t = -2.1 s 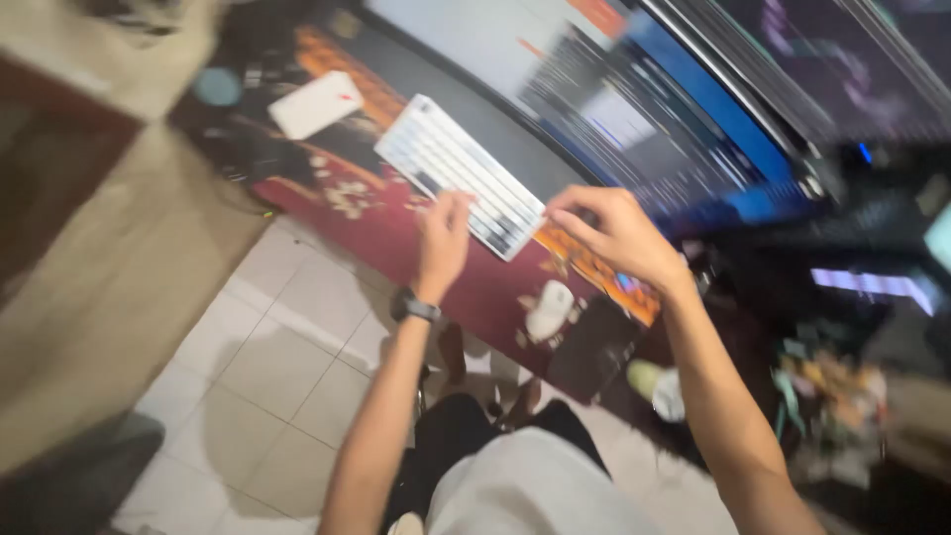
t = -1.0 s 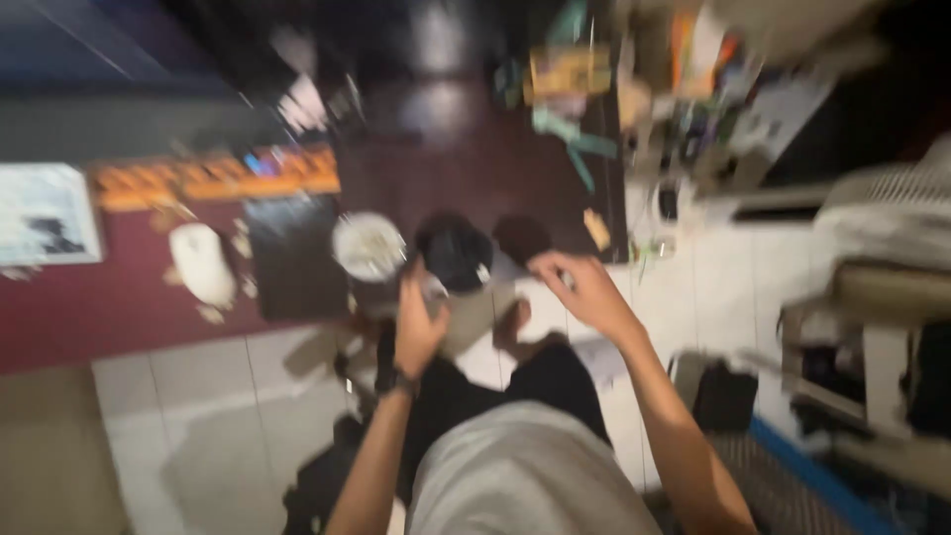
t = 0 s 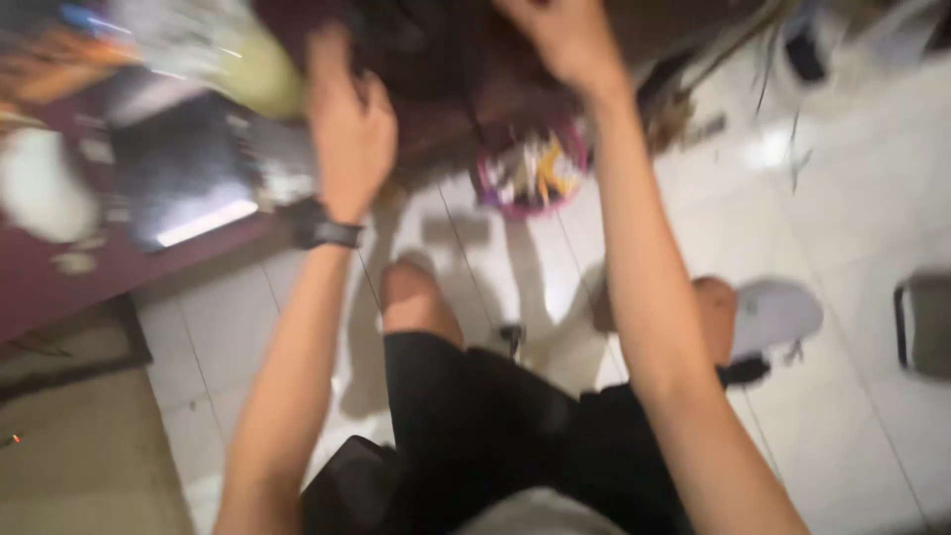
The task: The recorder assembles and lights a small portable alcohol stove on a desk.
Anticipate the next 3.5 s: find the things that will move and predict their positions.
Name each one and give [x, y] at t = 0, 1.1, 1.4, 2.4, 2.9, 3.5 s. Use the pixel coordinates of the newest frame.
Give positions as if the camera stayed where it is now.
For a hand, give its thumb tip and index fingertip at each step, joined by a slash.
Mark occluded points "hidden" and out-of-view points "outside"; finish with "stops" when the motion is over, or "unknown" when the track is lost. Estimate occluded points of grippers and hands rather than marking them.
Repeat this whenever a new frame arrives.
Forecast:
black drawstring pouch: [413, 37] [491, 218] [477, 217] [483, 213] [478, 212] [496, 206]
plastic cup of yellow drink: [223, 45] [223, 45] [223, 45] [223, 45] [223, 45] [351, 185]
left hand: [369, 82]/[340, 35] [451, 228]/[450, 218] [476, 229]/[441, 183] [499, 236]/[468, 187] stops
right hand: [500, 5]/[497, 3] [535, 218]/[533, 214] [525, 200]/[533, 185] [585, 152]/[587, 152] [577, 132]/[591, 90] [361, 218]/[360, 147]

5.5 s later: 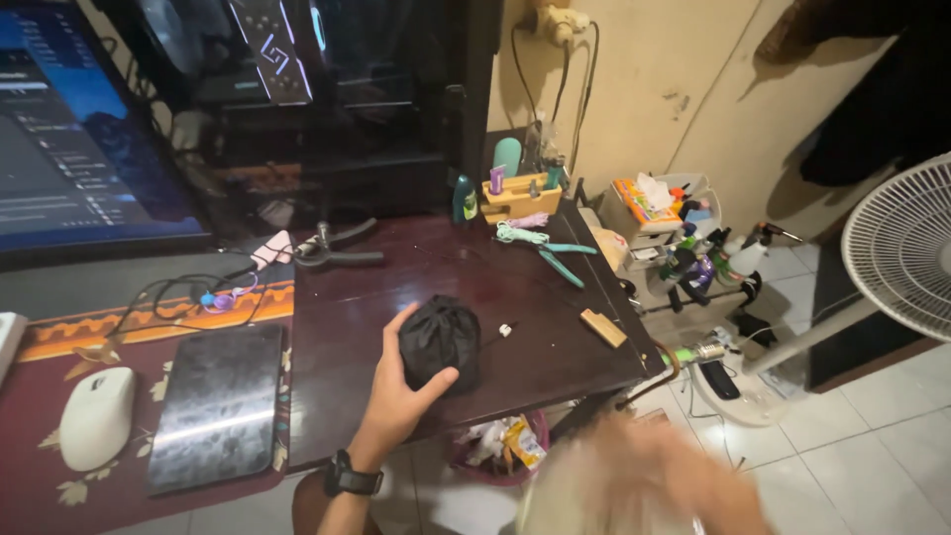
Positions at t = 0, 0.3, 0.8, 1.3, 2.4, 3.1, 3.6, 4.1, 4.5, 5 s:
black drawstring pouch: [440, 343] [445, 345] [445, 348] [439, 346] [436, 384] [438, 368] [444, 386] [441, 369] [437, 373] [441, 352]
plastic cup of yellow drink: [587, 487] [603, 241] [584, 207] stops
left hand: [456, 373]/[416, 306] [460, 374]/[421, 307] [462, 378]/[420, 309] [463, 376]/[420, 306] [422, 363]/[426, 350] [402, 400]/[407, 385] [413, 378]/[418, 366] [400, 361]/[417, 332] [389, 374]/[422, 340] [388, 382]/[431, 330]
right hand: [618, 532]/[634, 438] [593, 246]/[632, 193] [574, 209]/[621, 170] [467, 315]/[459, 298] [480, 385]/[473, 373] [456, 369]/[458, 349] [465, 370]/[440, 348] [473, 366]/[476, 338] [482, 372]/[472, 343] [478, 352]/[456, 288]

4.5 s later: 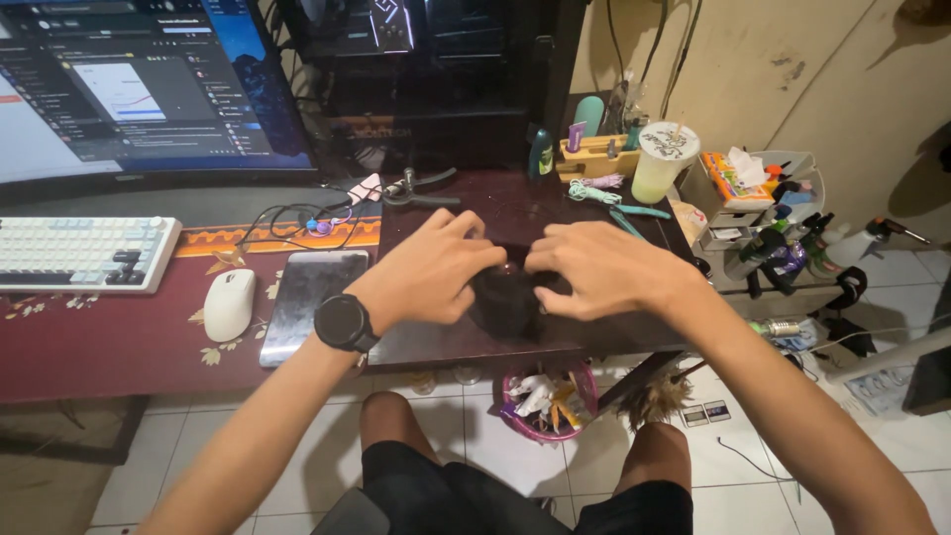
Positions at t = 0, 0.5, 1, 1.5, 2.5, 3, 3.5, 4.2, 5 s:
black drawstring pouch: [505, 294] [510, 280] [503, 276] [503, 277] [509, 283] [508, 278] [512, 295] [510, 308] [517, 316]
left hand: [463, 291]/[494, 266] [461, 300]/[503, 262] [452, 288]/[485, 249] [439, 251]/[471, 215] [507, 333]/[478, 244] [507, 327]/[489, 250] [505, 335]/[481, 270] [504, 327]/[492, 274] [506, 334]/[482, 275]
right hand: [545, 299]/[539, 274] [544, 283]/[530, 224] [551, 317]/[538, 282] [559, 297]/[542, 261] [520, 330]/[528, 260] [515, 332]/[522, 264] [511, 329]/[525, 242] [505, 330]/[515, 250] [513, 336]/[519, 261]

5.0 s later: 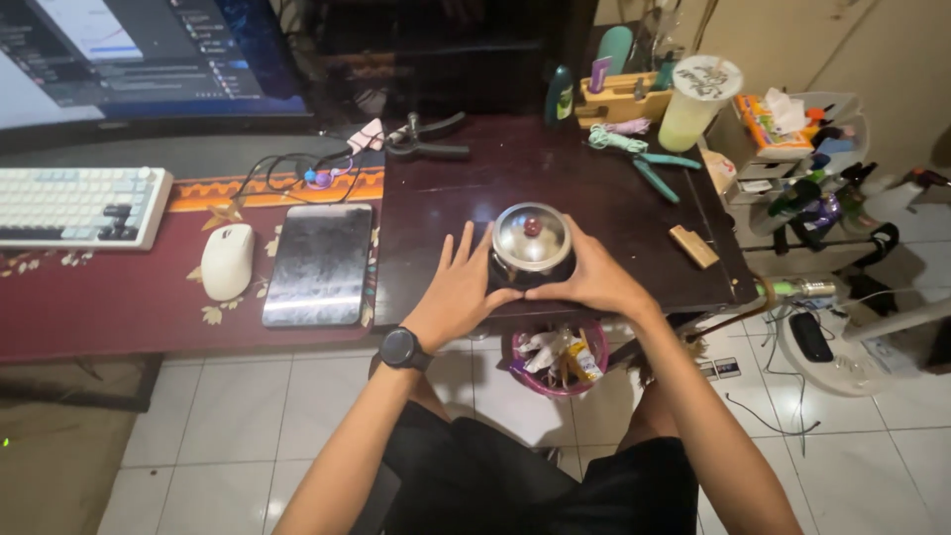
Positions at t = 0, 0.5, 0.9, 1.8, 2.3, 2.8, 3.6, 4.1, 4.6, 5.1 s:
black drawstring pouch: [529, 276] [527, 276] [540, 266] [523, 209] [575, 130] [492, 123] stops
stainless steel mug: [530, 259] [529, 258] [534, 243] [531, 146] [448, 145] [468, 234] [481, 241] [490, 233] stops
steel lid with red knob: [530, 236] [532, 233] [540, 222] [531, 109] [439, 103] [468, 209] [477, 215] [571, 188] [592, 209] [582, 217]
left hand: [516, 295]/[492, 231] [530, 294]/[511, 207] [547, 274]/[531, 188] [546, 175]/[522, 78] [466, 172]/[436, 74] [484, 258]/[463, 180] [501, 278]/[458, 202] [501, 273]/[477, 202] stops
right hand: [526, 299]/[534, 216] [537, 305]/[548, 218] [532, 297]/[561, 194] [545, 238]/[550, 224] [581, 161]/[593, 155] [515, 160]/[517, 143] [489, 211]/[491, 195] [596, 186]/[579, 186] [596, 204]/[601, 191] [569, 210]/[574, 193]

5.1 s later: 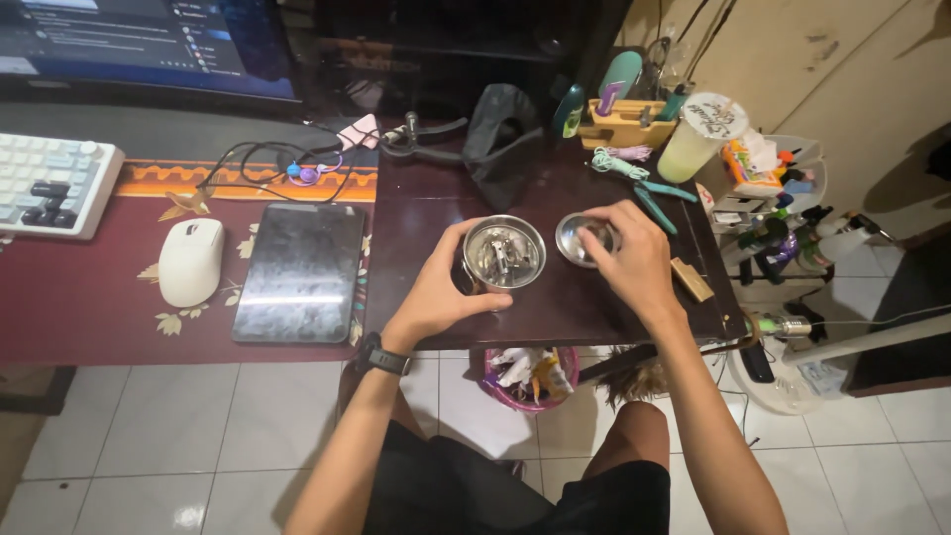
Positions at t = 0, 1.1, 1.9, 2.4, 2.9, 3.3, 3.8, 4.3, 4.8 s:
folding metal stove burner: [504, 253] [507, 205] [614, 194] [567, 204] [548, 199] [553, 200] [547, 209] stops
right hand: [579, 234]/[585, 218] [533, 200]/[534, 207] [644, 191]/[626, 173] [558, 216]/[567, 188] [544, 213]/[550, 184] [555, 214]/[551, 185] [563, 234]/[541, 179] [562, 246]/[541, 185] [545, 246]/[538, 190]

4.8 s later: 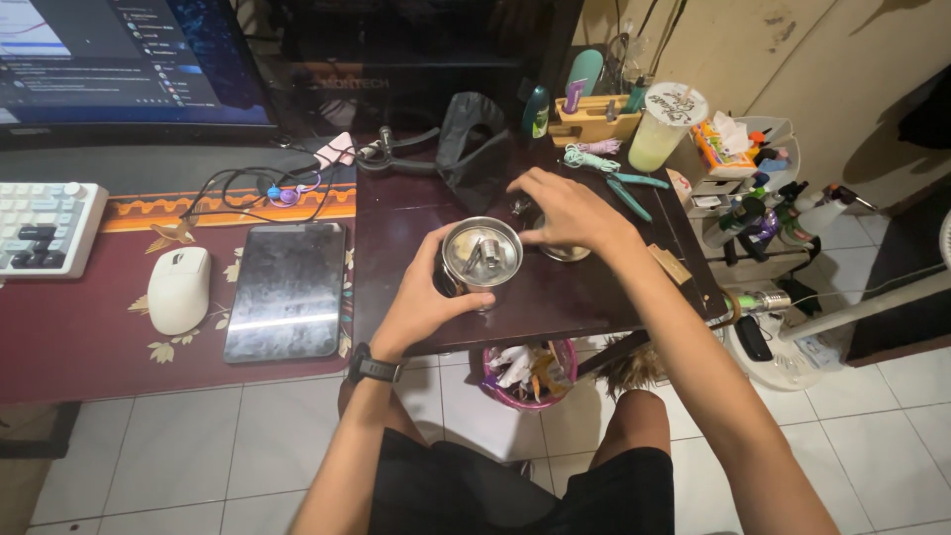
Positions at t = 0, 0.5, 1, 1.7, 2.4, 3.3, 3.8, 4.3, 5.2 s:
stainless steel mug: [481, 257] [482, 258] [481, 260] [460, 263] [473, 244] [476, 244] [465, 249] [475, 248] [465, 252]
thin metal stove piece: [473, 256] [473, 256] [471, 257] [497, 231] [523, 204] [538, 271] [538, 271] [538, 271] hidden
small metal cylinder: [492, 251] [492, 252] [491, 254] [484, 244] [477, 235] [483, 240] [481, 245] [574, 237] hidden
left hand: [492, 300]/[464, 227] [493, 300]/[465, 228] [491, 300]/[463, 228] [488, 300]/[458, 225] [480, 283]/[447, 211] [485, 284]/[451, 213] [484, 290]/[442, 211] [485, 289]/[451, 216] [485, 293]/[441, 213]
right hand: [524, 243]/[513, 189] [526, 215]/[516, 185] [518, 223]/[512, 183] [478, 274]/[467, 259] [525, 205]/[529, 201] [552, 232]/[551, 224] [490, 257]/[470, 237] [573, 252]/[570, 229] [462, 253]/[461, 221]

